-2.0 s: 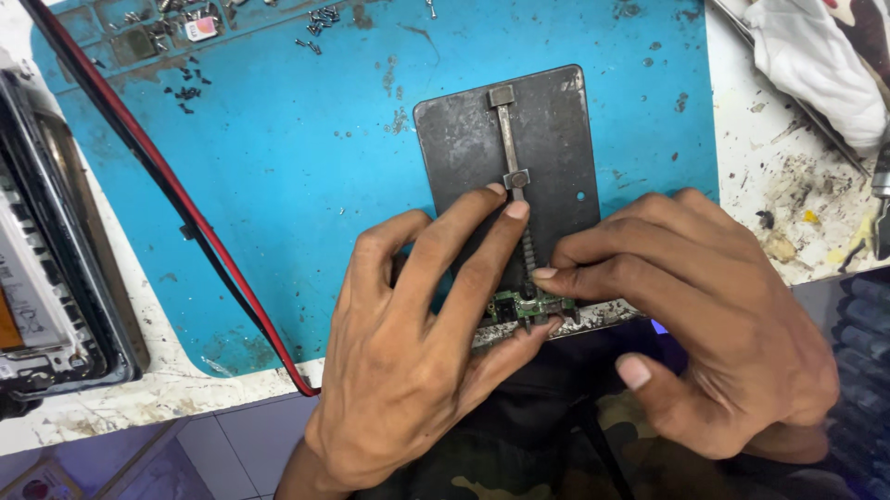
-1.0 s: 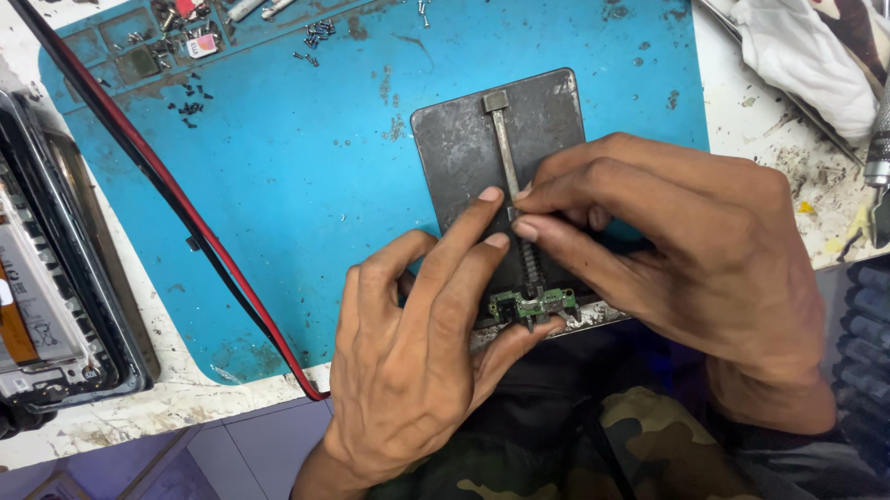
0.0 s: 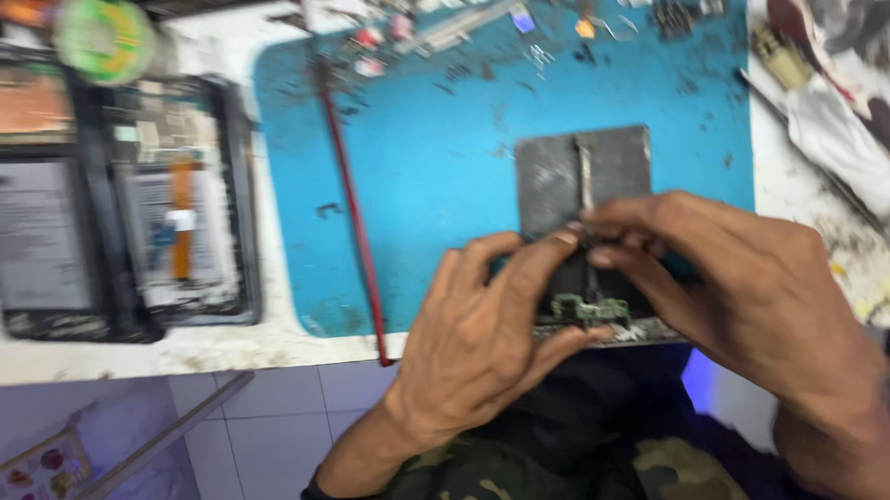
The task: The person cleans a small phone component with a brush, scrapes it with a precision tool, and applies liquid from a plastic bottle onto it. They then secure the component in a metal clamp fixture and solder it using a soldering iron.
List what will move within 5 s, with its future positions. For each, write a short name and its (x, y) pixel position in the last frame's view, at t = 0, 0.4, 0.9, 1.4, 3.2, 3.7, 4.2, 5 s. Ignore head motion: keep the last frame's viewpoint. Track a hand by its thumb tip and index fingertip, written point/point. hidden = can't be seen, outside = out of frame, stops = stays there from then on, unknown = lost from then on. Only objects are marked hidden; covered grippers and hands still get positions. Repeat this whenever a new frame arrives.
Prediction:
dark metal clamp fixture: (584, 215) (594, 197) (624, 128) (621, 171) (623, 230) stops
small green circuit board: (588, 310) (591, 286) (602, 246) (587, 279) (537, 240) stops
flux syringe with red band: hidden hidden hidden hidden hidden hidden (72, 274) (518, 208)
metal tweezers: hidden hidden hidden hidden hidden hidden (769, 125) (605, 296)
left hand: (601, 343)/(562, 232) (606, 319)/(565, 204) (589, 242)/(573, 165) (598, 288)/(593, 129) unknown
right hand: (605, 265)/(610, 230) (642, 222)/(624, 193) (711, 130)/(648, 114) (662, 181)/(658, 140) (779, 288)/(829, 282) (835, 242)/(855, 205) (781, 184)/(811, 142) (644, 329)/(637, 303)

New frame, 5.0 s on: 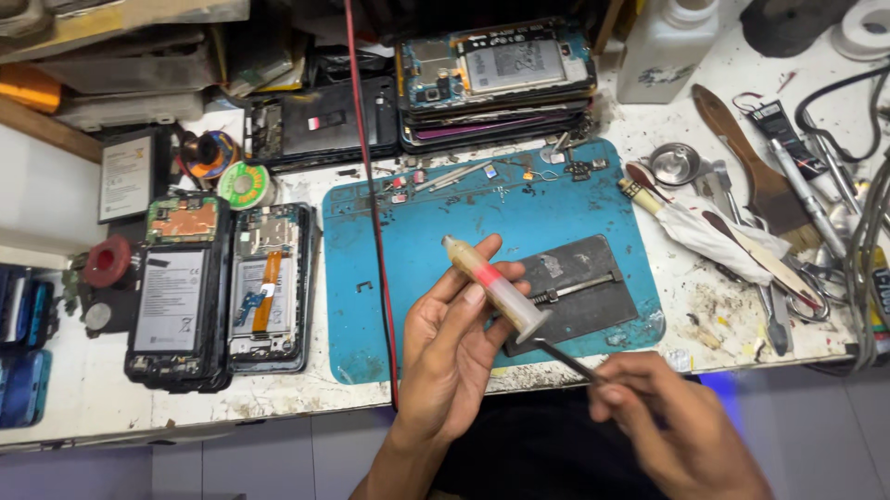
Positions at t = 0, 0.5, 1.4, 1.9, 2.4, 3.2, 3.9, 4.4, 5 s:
flux syringe with red band: (492, 283) (502, 335) (523, 382) (522, 384) (523, 387) (462, 373) (508, 390) (457, 371) (478, 358)
metal tweezers: (577, 367) (566, 414) hidden hidden hidden (757, 436) (631, 442) (637, 427) (624, 435)
left hand: (475, 292)/(492, 245) (485, 340)/(509, 267) (430, 396)/(532, 343) (490, 378)/(524, 352) (544, 420)/(530, 352) (523, 400)/(492, 370) (571, 396)/(534, 373) (530, 391)/(481, 327) (528, 393)/(480, 276)
right hand: (613, 394)/(603, 372) (578, 430)/(566, 418) (538, 430)/(532, 429) (536, 427)/(530, 423) (537, 440)/(525, 432) (770, 448)/(741, 433) (618, 440)/(643, 415) (611, 419)/(645, 401) (607, 416)/(625, 410)

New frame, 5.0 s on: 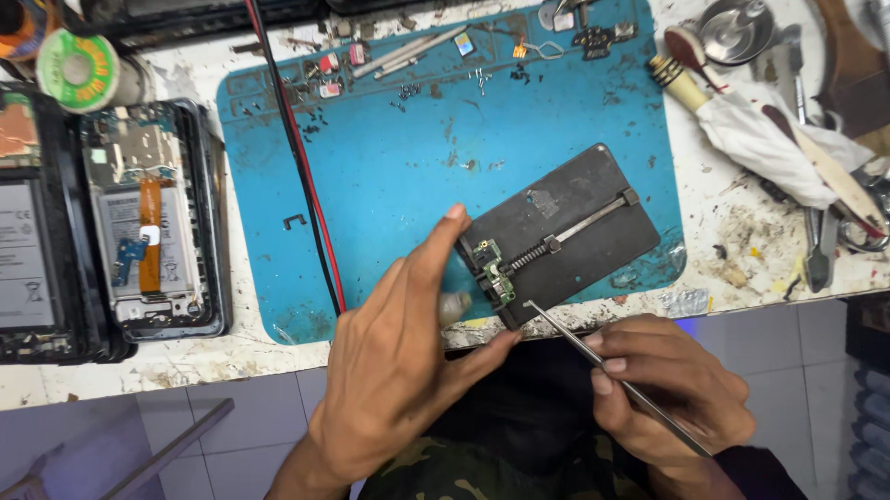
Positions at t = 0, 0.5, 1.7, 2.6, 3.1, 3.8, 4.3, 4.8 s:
flux syringe with red band: (452, 307) (441, 313) stops
metal tweezers: (620, 379) (580, 361) (581, 363) (573, 365) (574, 361) (580, 367) stops
left hand: (512, 341)/(452, 202) (518, 339)/(445, 221) (522, 338)/(448, 229) (519, 339)/(447, 229) (522, 337)/(448, 229) (521, 338)/(448, 231) (519, 345)/(444, 232) (523, 340)/(447, 225)
right hand: (601, 358)/(623, 351) (560, 351)/(586, 344) (568, 363)/(598, 357) (562, 363)/(589, 358) (563, 363)/(591, 358) (567, 363)/(594, 361) stops

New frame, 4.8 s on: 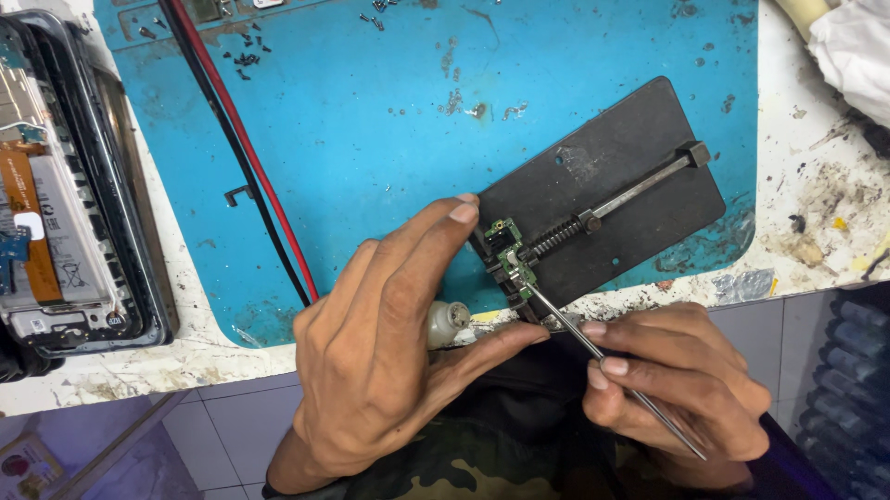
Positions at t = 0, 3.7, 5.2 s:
dark metal clamp fixture: (597, 208) (582, 179) (582, 179)
metal tweezers: (616, 371) (776, 93) (776, 93)
left hand: (545, 334)/(452, 201) (411, 233)/(384, 245) (512, 269)/(472, 280)
right hand: (594, 353)/(625, 350) (713, 239)/(768, 188) unknown

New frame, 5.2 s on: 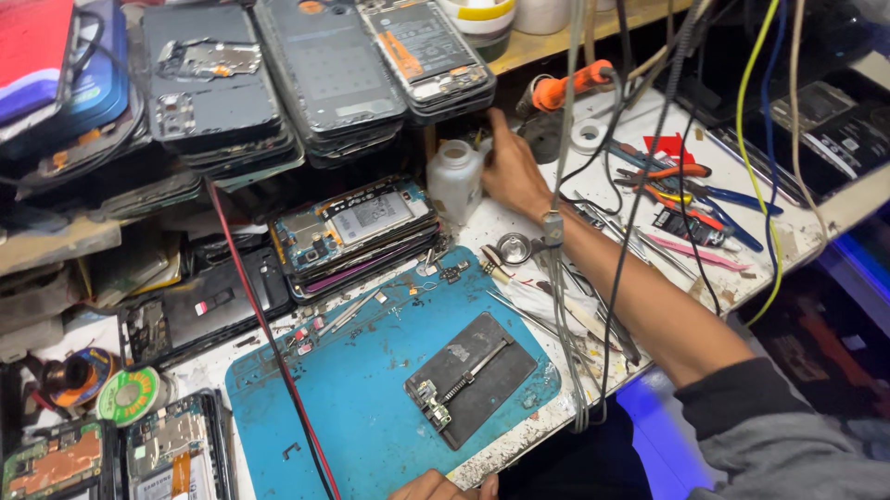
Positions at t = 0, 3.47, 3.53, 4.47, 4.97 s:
orange-handled soldering iron: (567, 86) hidden (643, 65) (577, 100) (555, 146)
left hand: (489, 476)/outside (715, 347)/(703, 315) (713, 329)/(696, 288) (568, 492)/(572, 468) outside/(502, 485)

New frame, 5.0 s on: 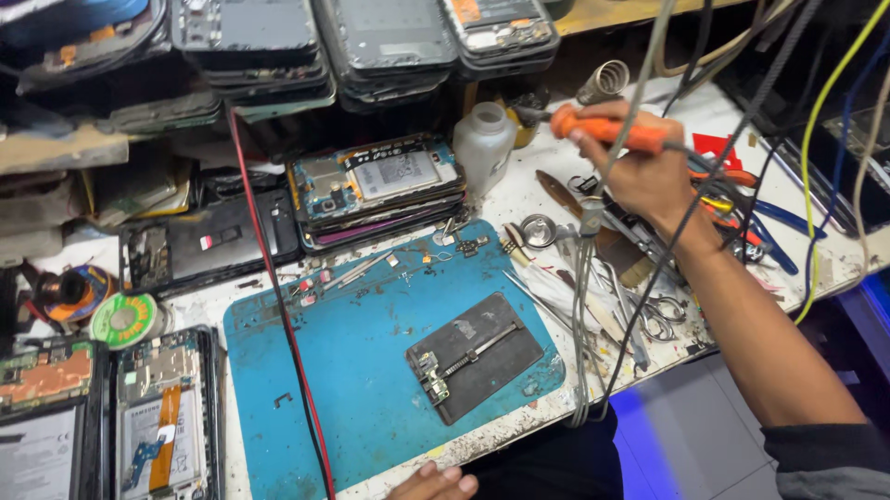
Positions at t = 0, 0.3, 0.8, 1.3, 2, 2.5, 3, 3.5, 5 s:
orange-handled soldering iron: (601, 129) (604, 123) (617, 102) (627, 111) (609, 68) (611, 107) (620, 81) hidden outside
left hand: (484, 485)/(482, 462) (443, 496)/(432, 474) (422, 483)/(420, 478) (415, 484)/(414, 477) (412, 483)/(410, 478) (417, 470)/(409, 463) (422, 466)/(414, 457) (461, 440)/(393, 348) (485, 457)/(395, 377)
right hand: (575, 129)/(584, 115) (579, 118)/(588, 112) (587, 111)/(594, 106) (600, 96)/(608, 107) (595, 56)/(601, 81) (602, 108)/(606, 93) (625, 94)/(618, 87) (767, 428)/(777, 397) outside

